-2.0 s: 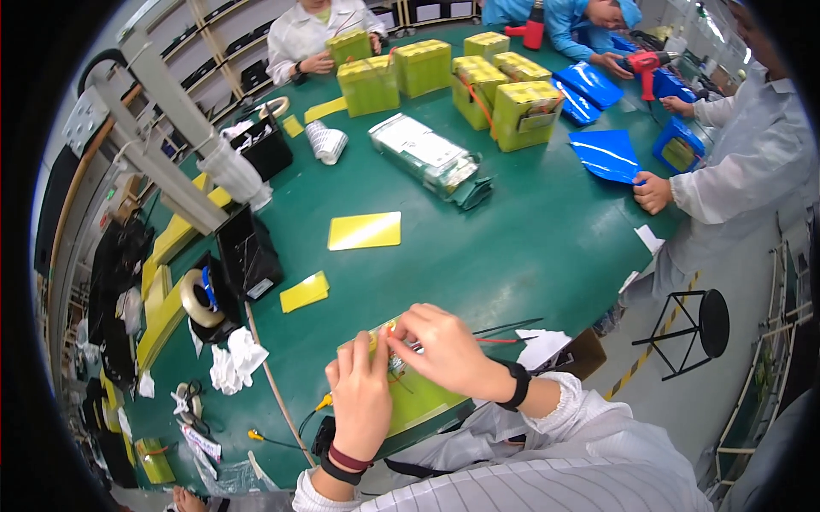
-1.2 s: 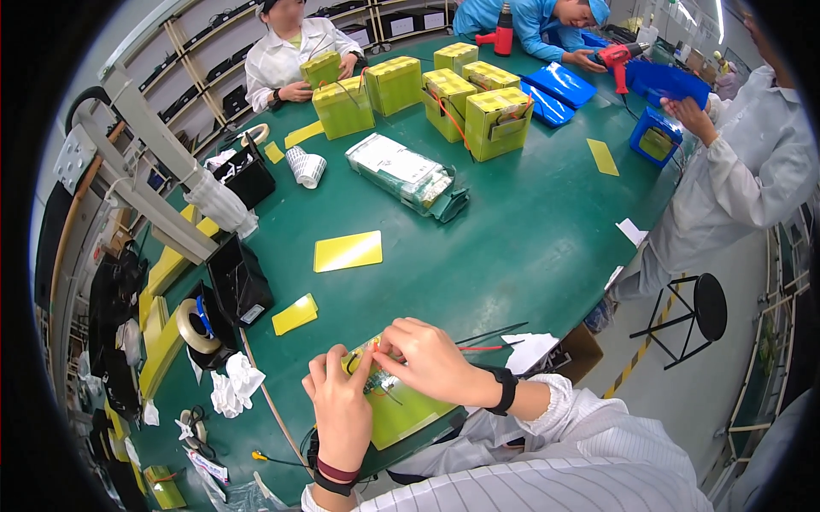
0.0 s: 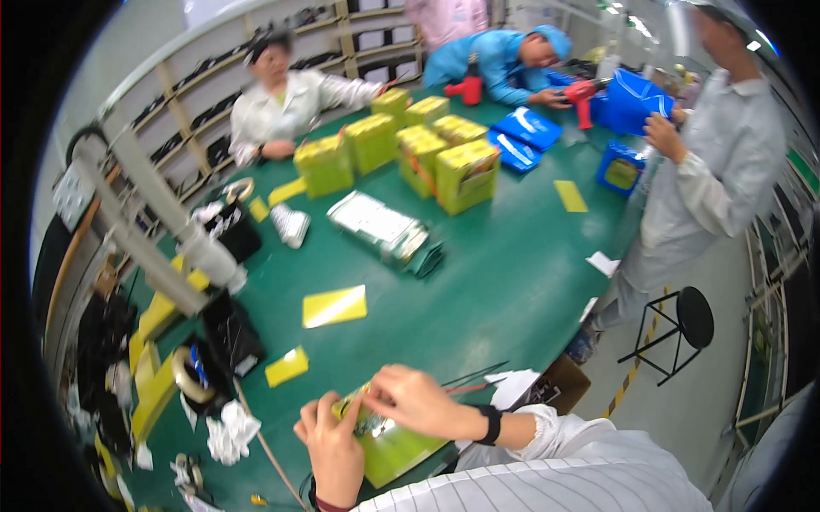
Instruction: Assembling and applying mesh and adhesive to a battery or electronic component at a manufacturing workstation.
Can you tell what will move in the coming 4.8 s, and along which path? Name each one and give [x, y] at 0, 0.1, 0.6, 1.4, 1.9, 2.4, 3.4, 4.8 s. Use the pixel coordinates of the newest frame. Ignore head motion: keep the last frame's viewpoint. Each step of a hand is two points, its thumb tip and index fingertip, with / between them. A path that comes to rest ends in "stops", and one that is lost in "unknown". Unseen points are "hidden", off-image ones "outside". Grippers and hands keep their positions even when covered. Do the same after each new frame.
left hand: [349, 428]/[359, 401] [345, 423]/[358, 400] [338, 401]/[335, 393] [317, 445]/[316, 412] [308, 474]/[302, 458] [350, 480]/[344, 484] [360, 471]/[358, 457] [345, 469]/[346, 455]
right hand: [368, 398]/[381, 394] [368, 397]/[381, 393] [366, 394]/[380, 391] [385, 397]/[389, 392] [410, 397]/[380, 389] [514, 356]/[503, 340] [517, 321]/[511, 294] [477, 405]/[468, 392]

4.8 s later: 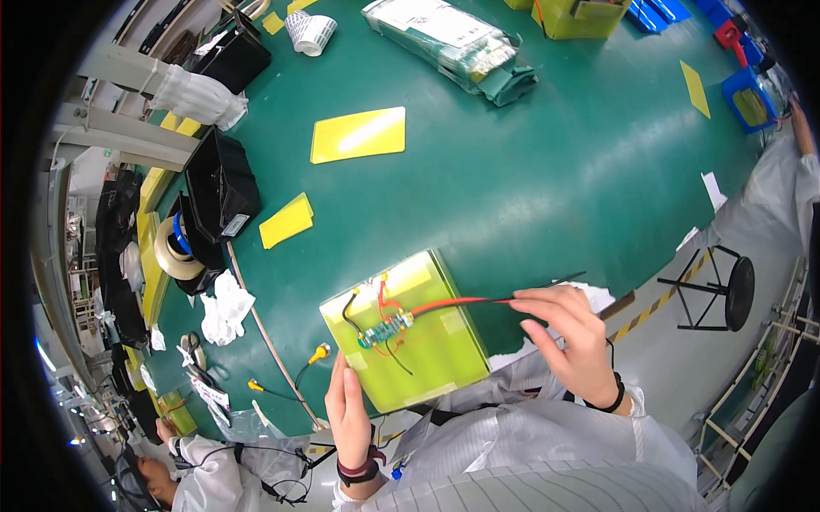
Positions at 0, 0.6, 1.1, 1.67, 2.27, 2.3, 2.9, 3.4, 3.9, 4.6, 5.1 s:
clear mesh tape strip: hidden hidden hidden hidden hidden hidden hidden hidden [389, 360] [365, 280] [363, 280]
left hand: [346, 370]/[351, 343] [339, 387]/[344, 351] [327, 390]/[336, 342] [303, 403]/[338, 397] [315, 390]/[333, 397] [317, 390]/[333, 396] [313, 367]/[296, 364] [313, 392]/[304, 384] [310, 391]/[305, 359] [339, 295]/[335, 308] [349, 305]/[326, 293]
right hand: [527, 324]/[521, 306] [490, 367]/[475, 336] [469, 386]/[468, 326] [517, 345]/[514, 290] [503, 297]/[509, 239] [501, 297]/[507, 240] [630, 295]/[628, 294] [612, 311]/[617, 325] [463, 375]/[472, 364] [392, 267]/[419, 266] [393, 273]/[411, 267]

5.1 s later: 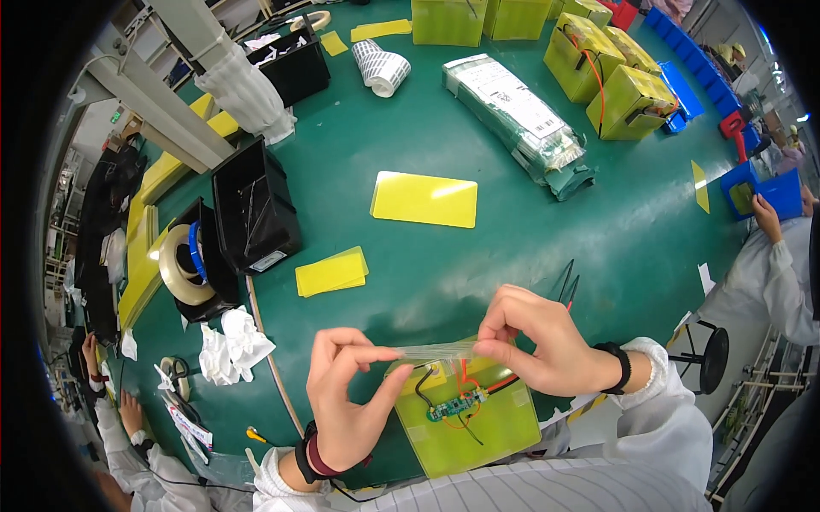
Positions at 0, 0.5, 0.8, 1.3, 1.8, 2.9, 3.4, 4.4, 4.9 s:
clear mesh tape strip: [436, 351] [443, 309] [446, 362] [432, 356] [392, 339] [397, 339] [395, 339] [438, 362] [439, 369]
left hand: [406, 372]/[388, 359] [401, 370]/[393, 356] [403, 372]/[395, 353] [407, 379]/[392, 373] [360, 375]/[345, 372] [364, 372]/[353, 375] [366, 371]/[354, 372] [415, 385]/[402, 377] [412, 386]/[388, 390]
right hand: [475, 349]/[491, 343] [483, 374]/[491, 332] [486, 358]/[498, 350] [478, 357]/[475, 344] [490, 374]/[495, 363] [470, 384]/[480, 373] [463, 378]/[469, 364] [483, 363]/[478, 340] [474, 360]/[484, 350]

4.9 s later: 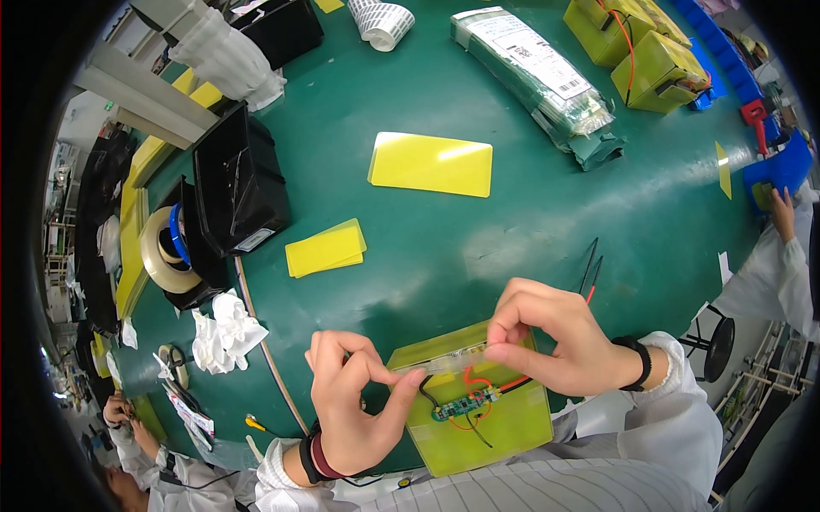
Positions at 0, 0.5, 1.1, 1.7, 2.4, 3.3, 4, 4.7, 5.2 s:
left hand: [417, 378]/[391, 384] [407, 371]/[406, 357] [423, 378]/[404, 378] [425, 390]/[403, 388] [428, 390]/[410, 387] [429, 393]/[408, 386] [432, 383]/[403, 372] [425, 382]/[431, 369] [410, 392]/[464, 366]
right hand: [489, 355]/[500, 344] [496, 353]/[505, 343] [487, 359]/[506, 346] [489, 364]/[507, 352] [487, 365]/[503, 347] [484, 372]/[504, 348] [487, 367]/[505, 339] [488, 357]/[499, 340] [488, 356]/[502, 340]

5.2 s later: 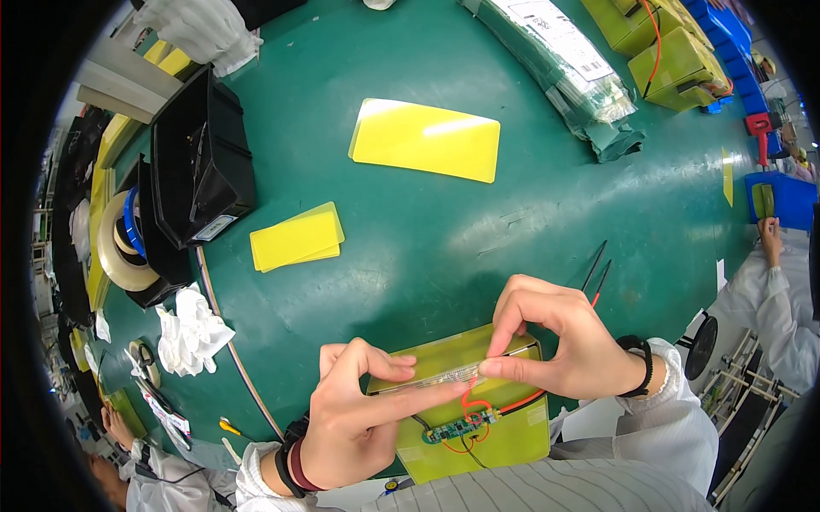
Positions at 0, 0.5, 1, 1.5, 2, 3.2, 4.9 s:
left hand: [395, 404]/[458, 383] [388, 406]/[458, 381] [385, 405]/[450, 376] [385, 404]/[444, 375] [388, 402]/[439, 375] [414, 390]/[413, 379] [414, 393]/[413, 376]
right hand: [486, 370]/[502, 353] [490, 373]/[477, 359] [496, 375]/[468, 374] [494, 376]/[469, 375] [492, 376]/[470, 371] [493, 376]/[477, 364] [499, 388]/[487, 364]

